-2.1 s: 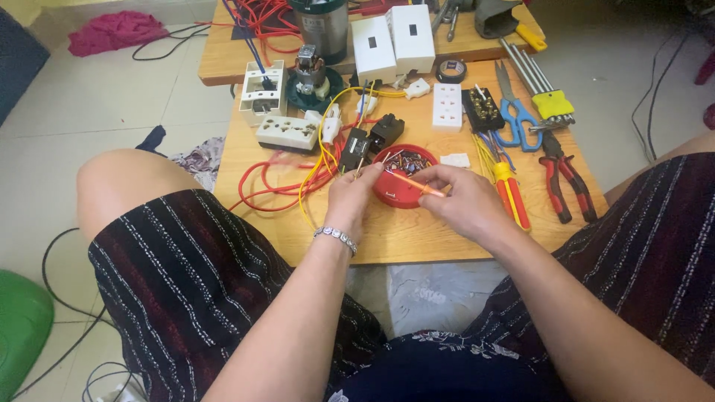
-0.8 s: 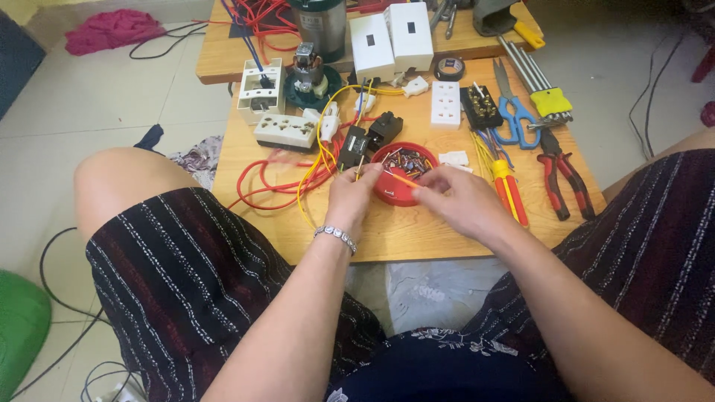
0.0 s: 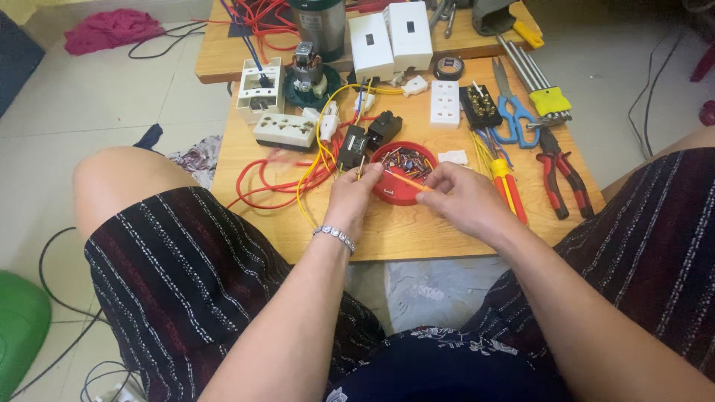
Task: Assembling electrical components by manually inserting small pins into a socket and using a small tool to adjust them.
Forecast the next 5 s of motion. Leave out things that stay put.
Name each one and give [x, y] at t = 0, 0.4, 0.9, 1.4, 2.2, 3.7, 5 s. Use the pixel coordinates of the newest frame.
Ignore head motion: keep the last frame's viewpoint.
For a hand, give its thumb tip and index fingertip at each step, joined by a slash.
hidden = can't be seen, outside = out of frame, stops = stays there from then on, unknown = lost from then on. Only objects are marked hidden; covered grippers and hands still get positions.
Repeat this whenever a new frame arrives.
orange tester screwdriver: [422, 188] [412, 185] [417, 188] [416, 188] [415, 189] [452, 188] [437, 161]
left hand: [380, 164]/[378, 167] [381, 167]/[379, 167] [381, 169]/[380, 170] [380, 171]/[377, 171] [386, 169]/[384, 174] [385, 176]/[383, 173] [410, 194]/[416, 179]
right hand: [423, 203]/[428, 195] [420, 195]/[420, 196] [425, 189]/[423, 206] [425, 199]/[422, 200] [428, 187]/[415, 192] [444, 163]/[444, 176] [426, 163]/[427, 184]

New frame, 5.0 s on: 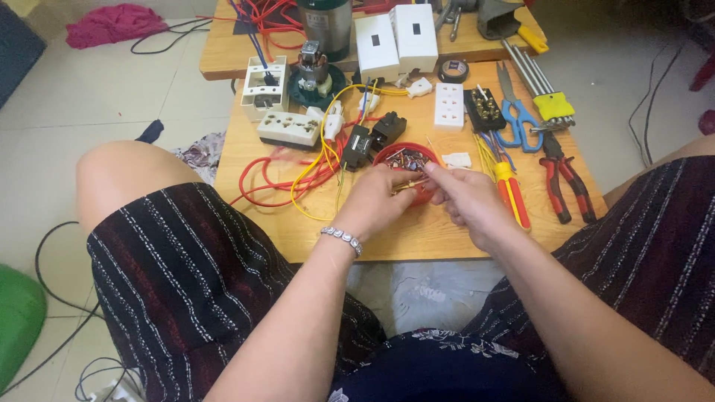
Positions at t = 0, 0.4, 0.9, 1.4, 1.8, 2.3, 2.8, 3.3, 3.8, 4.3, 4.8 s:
orange tester screwdriver: [440, 162] [443, 172] [449, 174] [451, 172] [419, 180] [419, 179] [417, 177] [416, 178] [416, 182] stops
left hand: [413, 195]/[418, 179] [413, 209]/[418, 170] [408, 188]/[412, 194] [415, 186]/[412, 184] [383, 164]/[379, 169] [389, 169]/[386, 171] [385, 166]/[384, 171] [384, 166]/[383, 171] [383, 164]/[383, 170] [388, 164]/[386, 170] [389, 168]/[386, 174]
right hand: [430, 164]/[430, 185] [425, 174]/[431, 191] [429, 179]/[428, 182] [428, 173]/[425, 173] [424, 193]/[419, 179] stops

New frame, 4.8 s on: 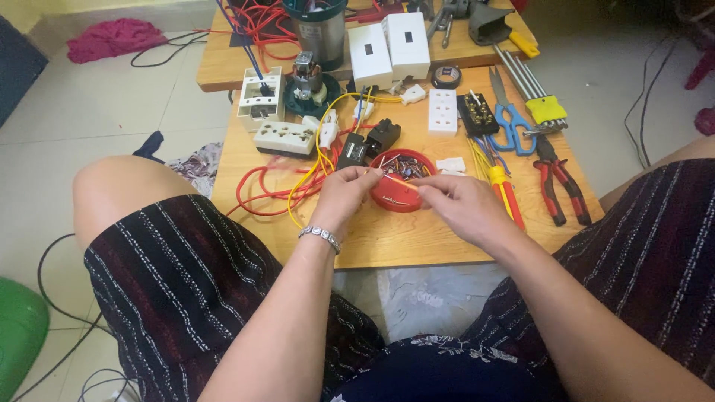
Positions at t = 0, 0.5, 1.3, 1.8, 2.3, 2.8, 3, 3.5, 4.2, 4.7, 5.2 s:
left hand: [384, 172]/[381, 178] [387, 175]/[384, 178] [387, 175]/[383, 180] [386, 175]/[384, 179] [386, 174]/[383, 178] [388, 174]/[384, 176] [387, 173]/[383, 174] [387, 168]/[382, 167] [387, 173]/[384, 173] [394, 182]/[390, 180] [398, 183]/[396, 180]
right hand: [423, 193]/[414, 186] [425, 195]/[416, 191] [424, 207]/[413, 185] [423, 206]/[416, 185] [424, 205]/[413, 183] [426, 205]/[414, 184] [425, 204]/[414, 182] [421, 205]/[419, 183] [422, 207]/[423, 191] [419, 204]/[420, 196] [424, 199]/[418, 201]

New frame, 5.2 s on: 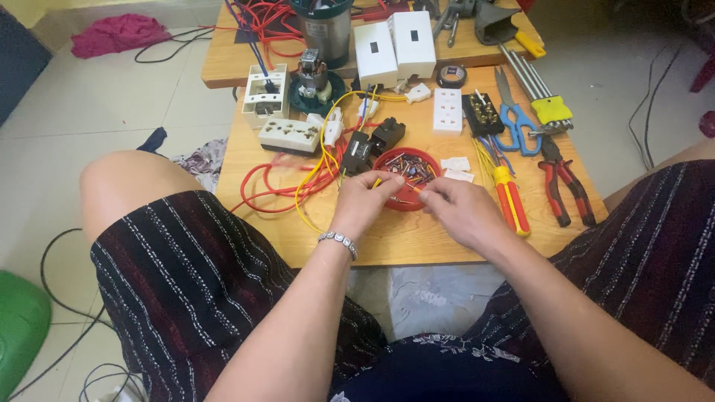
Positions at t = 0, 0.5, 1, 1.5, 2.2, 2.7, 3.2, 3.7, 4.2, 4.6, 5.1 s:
orange tester screwdriver: [417, 191] [415, 188] [416, 188] [419, 190] [418, 190] [419, 191] [416, 191] [417, 194] [417, 194] [421, 188] [445, 181]
left hand: [402, 183]/[399, 180] [405, 185]/[403, 182] [407, 187]/[405, 184] [408, 186]/[405, 183] [407, 188]/[405, 185] [405, 189]/[404, 185] [406, 188]/[405, 185] [405, 191]/[404, 187] [408, 192]/[407, 188] [401, 188]/[401, 188] [416, 202]/[413, 200]

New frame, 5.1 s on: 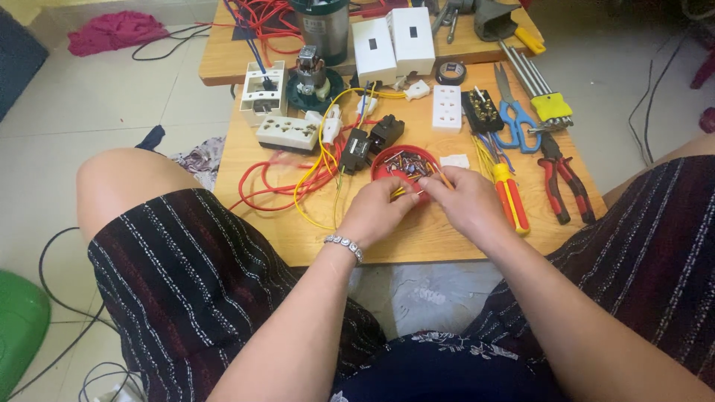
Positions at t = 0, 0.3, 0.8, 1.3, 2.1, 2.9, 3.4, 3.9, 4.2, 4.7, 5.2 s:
orange tester screwdriver: [445, 180] [447, 178] [441, 179] [409, 187] [411, 192] [446, 230] [445, 227] [447, 222] [427, 183] [426, 182] [441, 182]
left hand: [415, 200]/[412, 199] [417, 197]/[413, 196] [412, 197]/[408, 194] [397, 177]/[394, 179] [402, 187]/[399, 188] [409, 189]/[406, 189] [410, 188]/[408, 189] [395, 178]/[392, 177] [388, 184]/[385, 179] [392, 195]/[393, 191] [410, 199]/[400, 166]
right hand: [427, 185]/[428, 192] [427, 183]/[431, 191] [422, 183]/[423, 187] [419, 195]/[413, 187] [423, 197]/[412, 195] [424, 197]/[414, 199] [423, 195]/[415, 199] [426, 187]/[420, 192] stops

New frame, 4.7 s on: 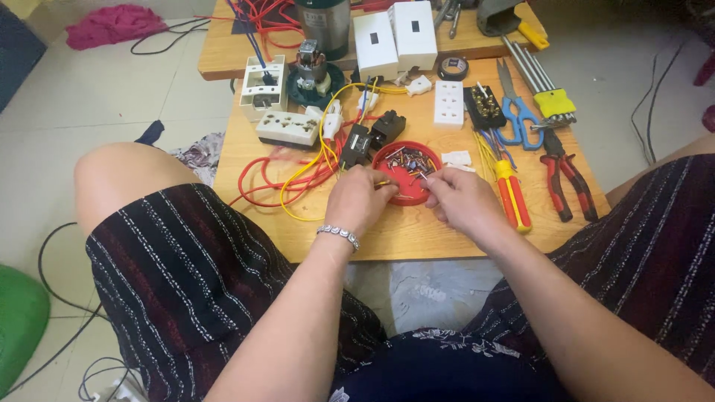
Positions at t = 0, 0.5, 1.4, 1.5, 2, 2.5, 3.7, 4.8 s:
orange tester screwdriver: [427, 179] [443, 179] [442, 177] [440, 177] [441, 181] [449, 205] [440, 175] [443, 178]
left hand: [392, 192]/[394, 188] [411, 196]/[400, 163] [408, 193]/[407, 165] [408, 195]/[409, 167] [408, 192]/[412, 155] [410, 192]/[416, 154] [413, 186]/[413, 192] [410, 198]/[408, 198]

